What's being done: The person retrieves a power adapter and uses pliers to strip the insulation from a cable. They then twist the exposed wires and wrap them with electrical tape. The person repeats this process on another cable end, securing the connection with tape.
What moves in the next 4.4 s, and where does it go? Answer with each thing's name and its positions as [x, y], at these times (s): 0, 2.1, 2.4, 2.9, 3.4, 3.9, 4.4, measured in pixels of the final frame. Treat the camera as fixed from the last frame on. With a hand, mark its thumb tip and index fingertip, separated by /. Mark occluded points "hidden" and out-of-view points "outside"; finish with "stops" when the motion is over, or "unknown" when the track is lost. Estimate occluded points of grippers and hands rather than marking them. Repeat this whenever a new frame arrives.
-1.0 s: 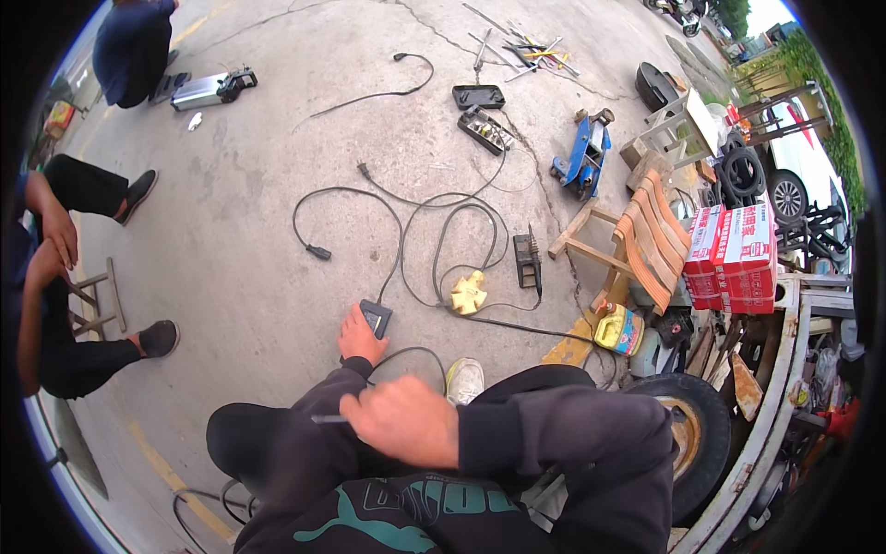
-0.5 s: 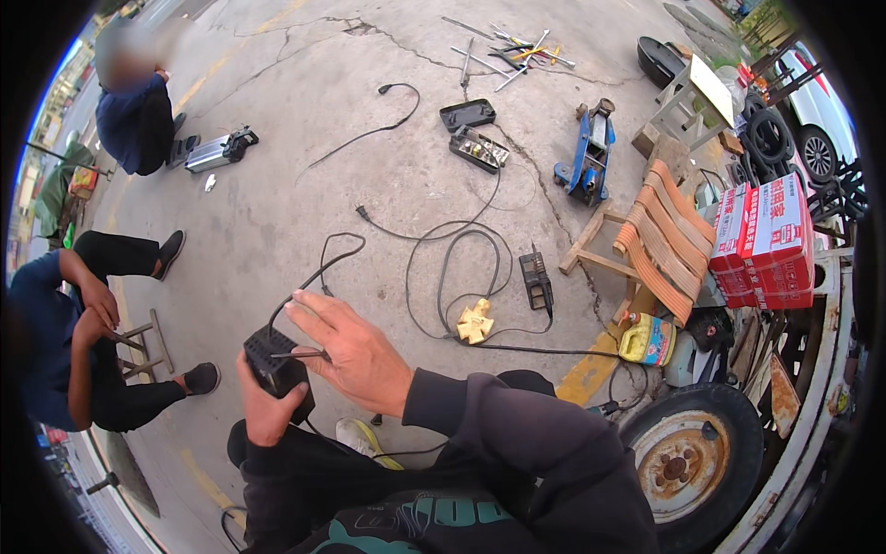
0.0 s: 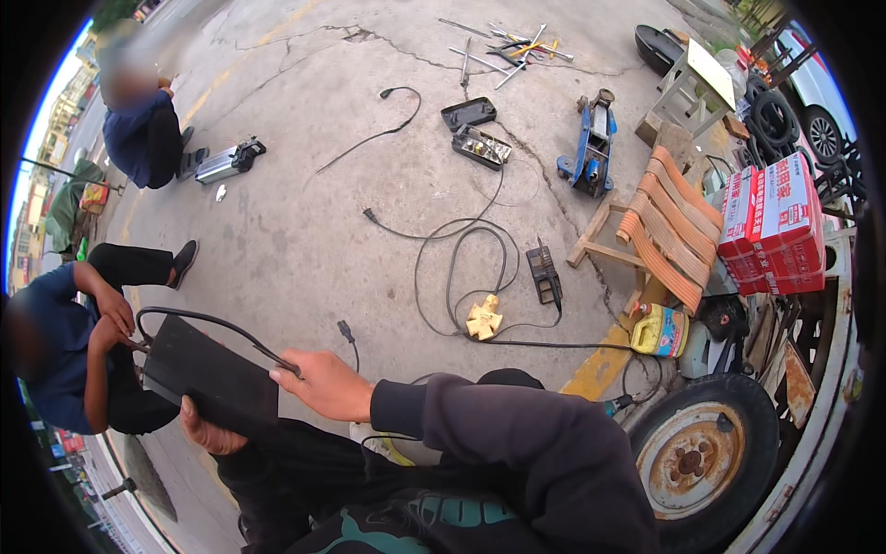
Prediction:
black power adapter brick: [210, 374] [259, 369] [139, 454] hidden hidden hidden hidden
short black cable with connector: [221, 323] [395, 240] [379, 292] hidden hidden hidden hidden
thin metal screwdriver: [281, 368] [320, 476] [464, 527] hidden hidden hidden hidden
left hand: [185, 401]/[193, 345] [231, 291]/[290, 321] [86, 316]/[147, 396] unknown
right hand: [277, 375]/[287, 369] [330, 496]/[331, 500] [478, 538]/[463, 538] outside outside outside outside

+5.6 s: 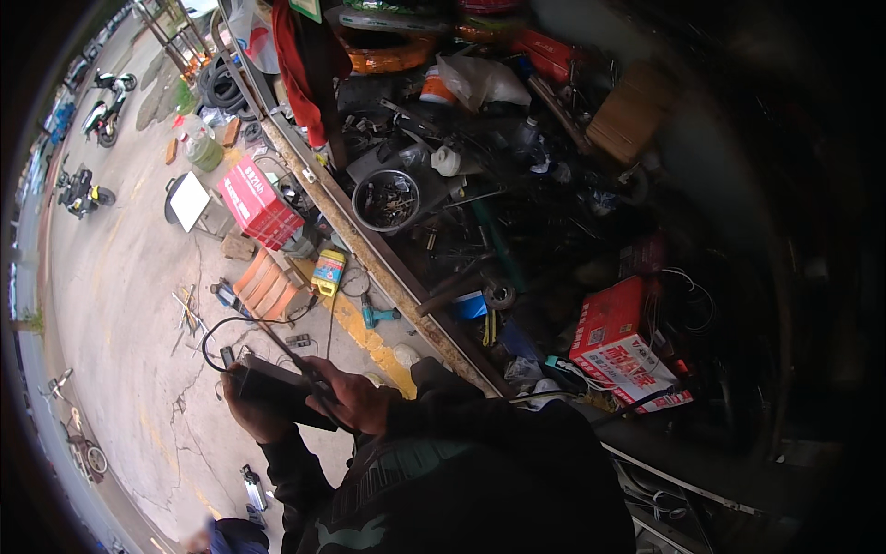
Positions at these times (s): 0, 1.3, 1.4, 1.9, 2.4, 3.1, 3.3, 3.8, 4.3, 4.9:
black power adapter brick: [284, 393] [254, 404] [248, 403] [244, 388] [260, 379] [278, 429] [270, 445] [264, 455] [260, 480] [114, 319]
large black scissors: [307, 374] [364, 359] [350, 388] [310, 422] [278, 401] [284, 467] [282, 476] [284, 469] [285, 421] [133, 280]
short black cable with connector: [221, 324] hidden hidden hidden hidden hidden hidden hidden [306, 515] [324, 431]
left hand: [222, 379]/[240, 364] [248, 423]/[255, 421] [239, 422]/[247, 424] [238, 404]/[237, 416] [268, 411]/[259, 418] [274, 460]/[239, 440] [283, 466]/[248, 438] [283, 466]/[241, 448] [290, 498]/[238, 475] [340, 436]/[342, 430]
right hand: [312, 403]/[308, 358] [367, 385]/[346, 368] [359, 415]/[338, 403] [322, 430]/[323, 449] [293, 388]/[275, 424] [293, 482]/[303, 494] [304, 491]/[308, 500] [306, 488]/[304, 488] [324, 478]/[274, 436] [128, 328]/[134, 299]

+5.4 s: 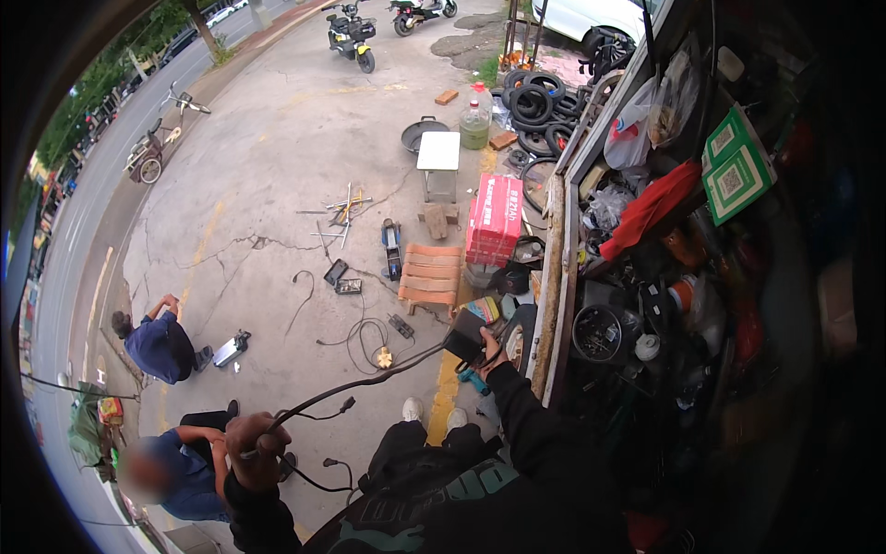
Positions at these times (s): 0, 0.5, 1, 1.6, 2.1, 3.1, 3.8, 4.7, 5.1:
black power adapter brick: [467, 337] [405, 373] [454, 213] [507, 167] [512, 175] hidden hidden hidden hidden
large black scissors: [498, 346] [513, 429] [503, 437] hidden hidden hidden [512, 409] [391, 370] [345, 392]
short black cable with connector: [316, 415] [354, 347] [425, 199] [517, 140] [508, 147] [492, 120] [422, 334] [349, 409] [330, 431]
left hand: [273, 433]/[279, 433] [331, 307]/[335, 321] [428, 162]/[431, 171] [532, 109]/[532, 113] [541, 106]/[533, 108] [507, 53]/[508, 50] [434, 343]/[428, 344] [349, 425]/[364, 420] [324, 438]/[334, 429]
right hand: [479, 329]/[471, 332] [495, 424]/[502, 428] [487, 433]/[494, 437] [462, 473]/[459, 481] [434, 488]/[425, 490] [435, 487]/[435, 494] [497, 402]/[503, 397] [377, 399]/[376, 378] [337, 425]/[336, 404]

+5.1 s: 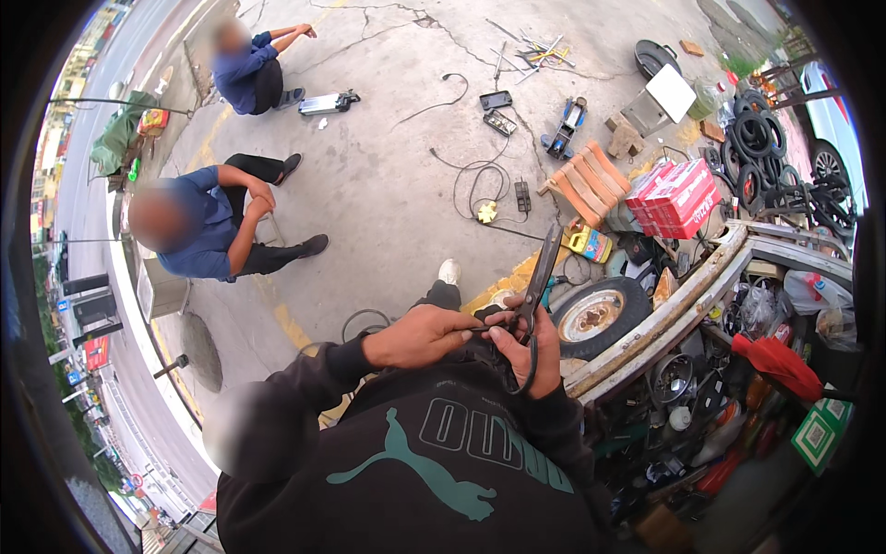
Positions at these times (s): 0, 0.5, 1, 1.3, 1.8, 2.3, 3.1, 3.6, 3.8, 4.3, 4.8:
large black scissors: [532, 302] [522, 282] [596, 298] [556, 362] [527, 363] [533, 364] [511, 356] [499, 347] [505, 348] [517, 358] [516, 361]
short black cable with connector: [479, 328] [472, 305] [511, 293] [516, 317] [524, 348] [531, 356] [515, 346] [501, 332] [505, 335] [508, 358] [519, 344]
left hand: [470, 334]/[482, 325] [460, 313]/[467, 310] [492, 310]/[500, 304] [500, 333]/[506, 317] [500, 359]/[508, 345] [505, 372]/[515, 359] [491, 361]/[494, 353] [466, 338]/[476, 328] [465, 340]/[480, 332] [491, 368]/[490, 390] [493, 363]/[495, 352]
right hand: [496, 330]/[507, 302] [490, 303]/[503, 281] [563, 312]/[578, 276] [539, 376]/[557, 342] [520, 387]/[543, 350] [536, 384]/[545, 360] [517, 366]/[527, 345] [500, 370]/[508, 348] [508, 373]/[517, 348] [522, 369]/[527, 347] [520, 380]/[523, 367]

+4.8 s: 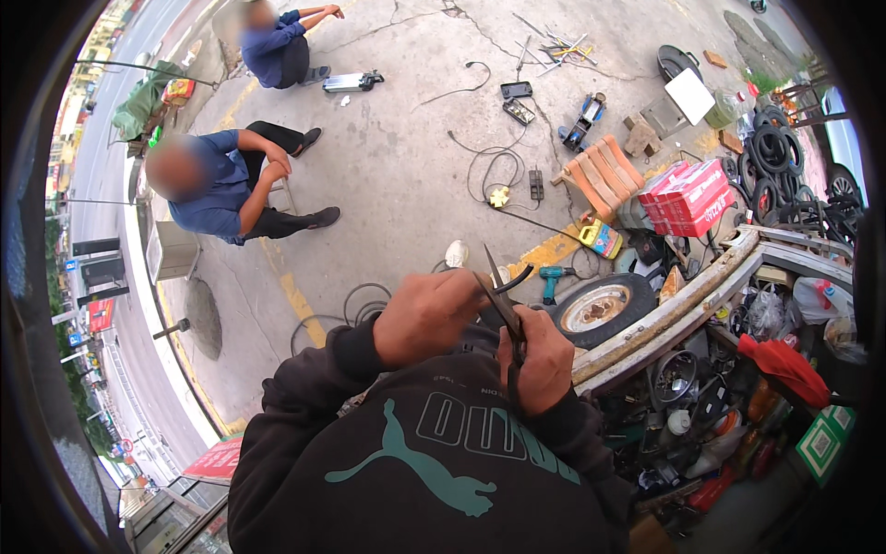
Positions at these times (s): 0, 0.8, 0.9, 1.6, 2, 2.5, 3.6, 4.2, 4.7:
large black scissors: [507, 310] [530, 325] [527, 325] [526, 314] [527, 322] [529, 325] [621, 362] [547, 303] [490, 206]
short black cable with connector: [509, 284] [543, 278] [543, 278] [543, 292] [544, 305] [554, 311] [461, 295] [509, 291] [455, 210]
left hand: [481, 303]/[483, 290] [509, 294]/[516, 298] [507, 293]/[513, 296] [486, 302]/[502, 292] [494, 315]/[503, 304] [491, 309]/[512, 297] [454, 285]/[467, 297] [488, 306]/[493, 303] [447, 241]/[453, 240]
right hand: [510, 332]/[514, 317] [499, 355]/[508, 324] [502, 352]/[512, 321] [506, 340]/[521, 314] [516, 335]/[529, 307] [517, 345]/[533, 319] [627, 342]/[635, 320] [525, 307]/[537, 282] [470, 242]/[473, 228]

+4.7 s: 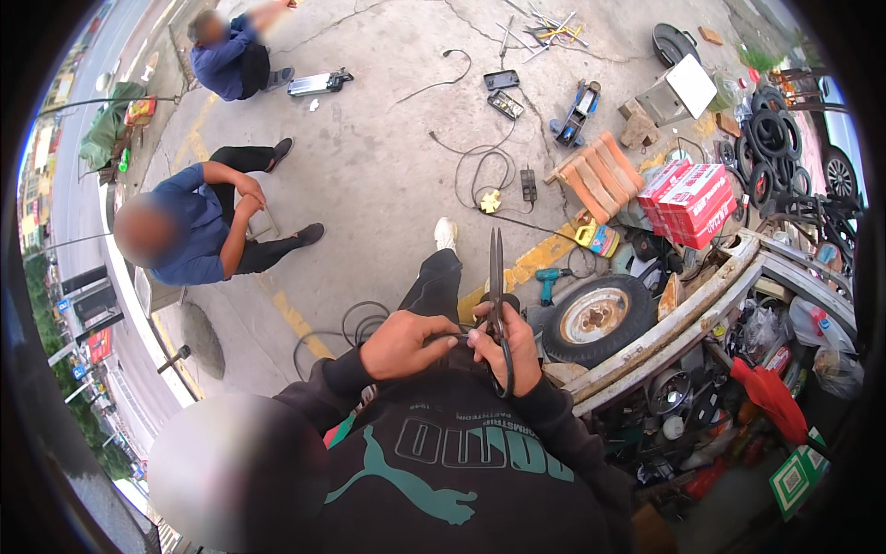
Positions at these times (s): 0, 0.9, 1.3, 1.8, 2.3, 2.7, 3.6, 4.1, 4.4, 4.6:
large black scissors: [497, 312] [541, 173] [550, 145] stops
short black cable with connector: [461, 337] [379, 206] [421, 205] stops
open charger with exposed circuit board: [505, 104] [505, 104] [505, 104] [505, 104] [494, 107] [488, 115] [489, 115] [469, 150] [461, 154] [461, 153]
thin silver solder wire: hidden [525, 136] [525, 136] [507, 133] [465, 143] [468, 164] [488, 144] [469, 171] stops
left hand: [451, 341]/[456, 333] [416, 189]/[414, 188] [414, 167]/[411, 163] [489, 150]/[484, 141] [445, 149]/[441, 145] [469, 151]/[464, 143] [436, 132]/[432, 135] [406, 149]/[400, 149] [429, 151]/[421, 143] [442, 166]/[433, 159]
right hand: [474, 335]/[476, 315] [537, 184]/[547, 180] [548, 150]/[555, 147] [508, 119]/[505, 119] [467, 140]/[461, 140] [470, 163]/[465, 164] [498, 119]/[500, 123] [473, 158]/[474, 163] [466, 162]/[465, 170] [464, 165]/[463, 172]

